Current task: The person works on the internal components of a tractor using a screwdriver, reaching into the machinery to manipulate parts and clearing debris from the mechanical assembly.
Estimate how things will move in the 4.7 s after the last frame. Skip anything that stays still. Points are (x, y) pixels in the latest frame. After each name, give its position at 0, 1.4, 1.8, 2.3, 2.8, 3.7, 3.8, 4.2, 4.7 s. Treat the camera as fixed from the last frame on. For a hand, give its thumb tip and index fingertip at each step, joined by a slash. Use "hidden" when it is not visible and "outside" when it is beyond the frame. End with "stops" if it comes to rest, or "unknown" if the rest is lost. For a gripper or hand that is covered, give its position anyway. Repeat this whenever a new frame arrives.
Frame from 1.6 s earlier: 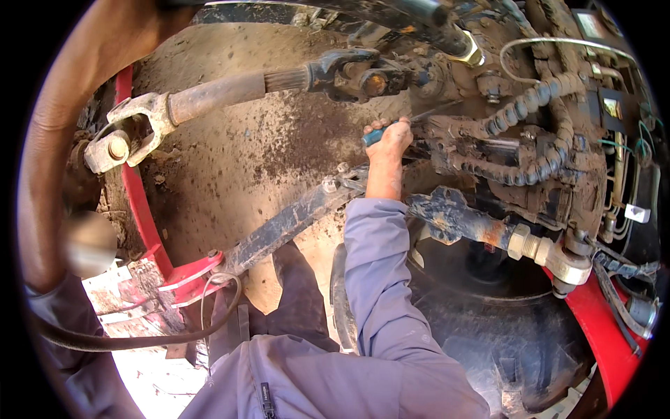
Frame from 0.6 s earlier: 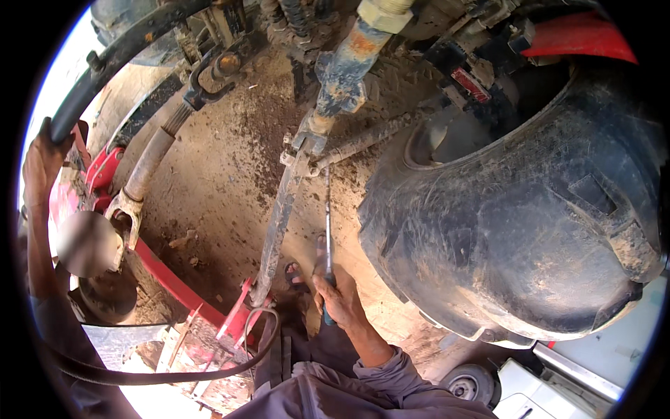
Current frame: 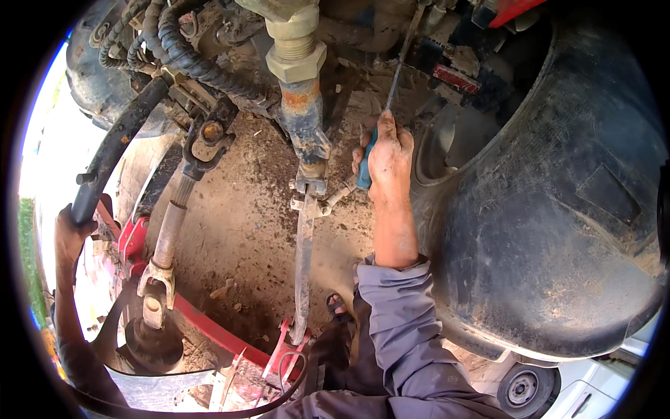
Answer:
blue-handled screwdriver: (387, 108) (375, 68) (361, 70) (361, 55) hidden hidden hidden (353, 6) (352, 8)
left hand: (89, 224)/(81, 216) (90, 228)/(81, 223) (90, 226)/(80, 223) (88, 231)/(80, 224) (88, 232)/(80, 224) (88, 233)/(80, 224) (88, 234)/(80, 224) (86, 242)/(74, 228) (87, 253)/(67, 232)
right hand: (390, 113)/(371, 125) (374, 57)/(360, 69) (353, 77)/(347, 84) (354, 59)/(351, 58) (346, 16)/(343, 18) (341, 7)/(345, 13) (338, 6)/(340, 13) (343, 10)/(348, 16) (344, 8)/(348, 15)

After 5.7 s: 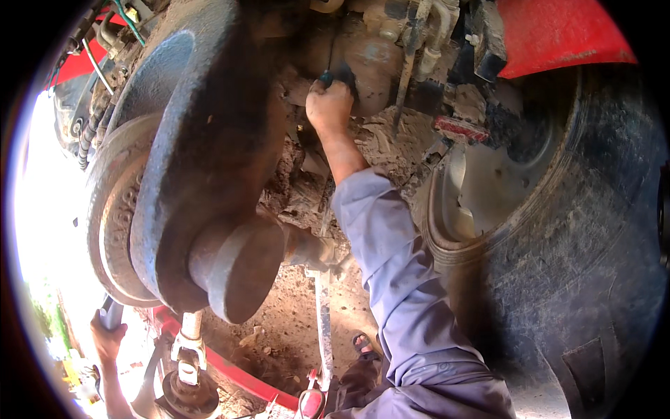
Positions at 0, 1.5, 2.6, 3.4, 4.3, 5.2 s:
blue-handled screwdriver: (328, 73) (341, 47) (317, 57) (314, 80) (343, 77) (334, 73)
right hand: (318, 85)/(321, 92) (322, 56)/(320, 58) (311, 54)/(303, 72) (306, 74)/(294, 88) (342, 80)/(328, 95) (323, 74)/(319, 81)

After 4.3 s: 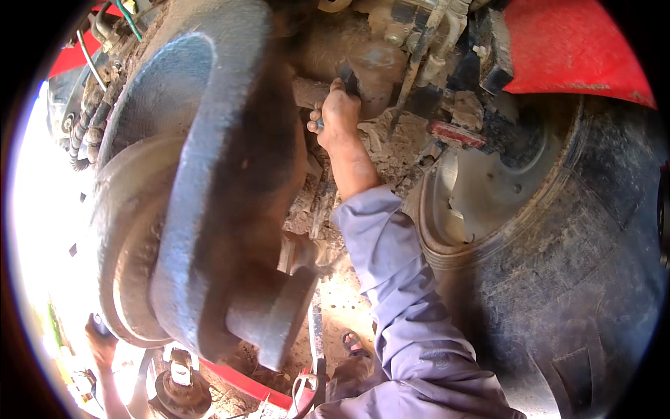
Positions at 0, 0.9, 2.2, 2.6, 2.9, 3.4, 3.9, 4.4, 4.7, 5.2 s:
blue-handled screwdriver: (341, 80) (332, 74) hidden hidden (321, 75) hidden hidden hidden (320, 52) hidden
right hand: (340, 82)/(326, 97) (321, 75)/(316, 82) (312, 67)/(303, 77) (313, 78)/(299, 94) (293, 82)/(288, 93) (294, 51)/(294, 52) (283, 69)/(286, 73) (302, 41)/(300, 43) (308, 47)/(307, 50) (297, 50)/(293, 53)

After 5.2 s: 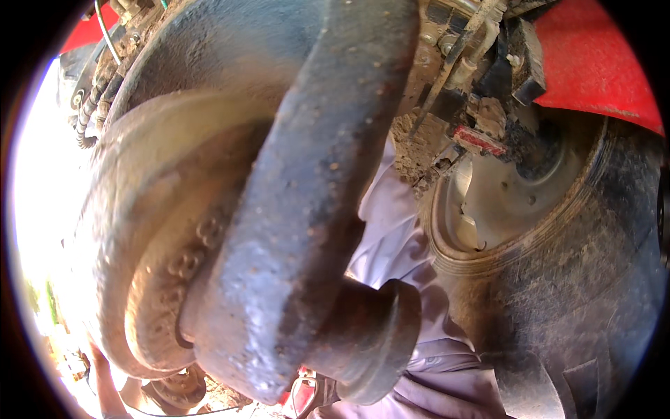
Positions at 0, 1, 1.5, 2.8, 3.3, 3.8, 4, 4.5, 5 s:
blue-handled screwdriver: hidden hidden (369, 60) (361, 36) (342, 58) (348, 21) (334, 27) (344, 47) (359, 49)
right hand: (327, 40)/(322, 42) (329, 57)/(318, 64) (356, 59)/(344, 68) (352, 38)/(345, 39) (330, 57)/(327, 61) (350, 17)/(344, 11) (351, 15)/(345, 12) (346, 44)/(336, 44) (358, 47)/(347, 54)

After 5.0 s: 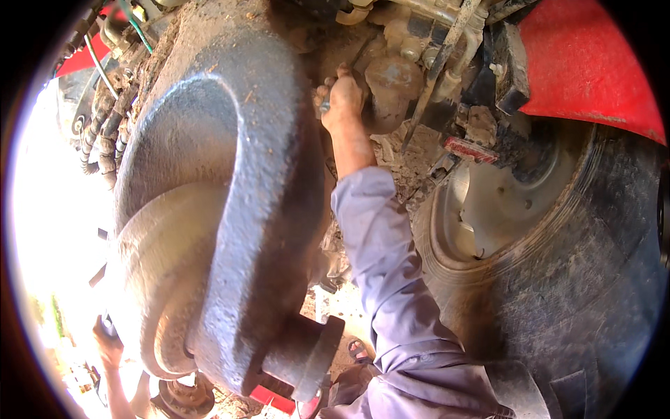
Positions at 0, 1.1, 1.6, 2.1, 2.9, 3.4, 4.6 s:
left hand: (114, 327)/(99, 316) (123, 329)/(102, 311) (121, 333)/(98, 316) (124, 330)/(101, 312) (127, 335)/(105, 314) (123, 332)/(101, 313) (118, 331)/(103, 318)
right hand: (348, 65)/(338, 72) (336, 76)/(335, 78) (345, 55)/(336, 57) (368, 39)/(359, 41) (360, 49)/(356, 48) (339, 69)/(338, 67) (348, 58)/(348, 57)

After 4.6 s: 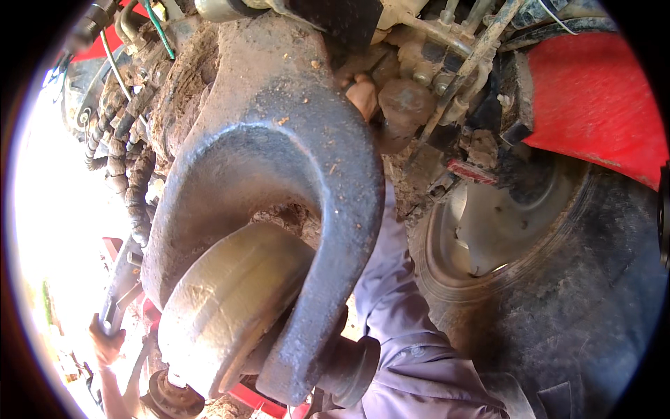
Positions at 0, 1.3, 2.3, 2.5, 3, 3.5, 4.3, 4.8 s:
blue-handled screwdriver: hidden hidden (357, 89) (369, 72) (359, 83) (364, 76) (358, 84) (363, 82)
right hand: (356, 76)/(356, 75) (355, 88)/(355, 88) (360, 88)/(358, 87) (372, 73)/(368, 73) (360, 87)/(353, 88) (352, 79)/(350, 78) (357, 89)/(356, 85) (352, 87)/(354, 96)

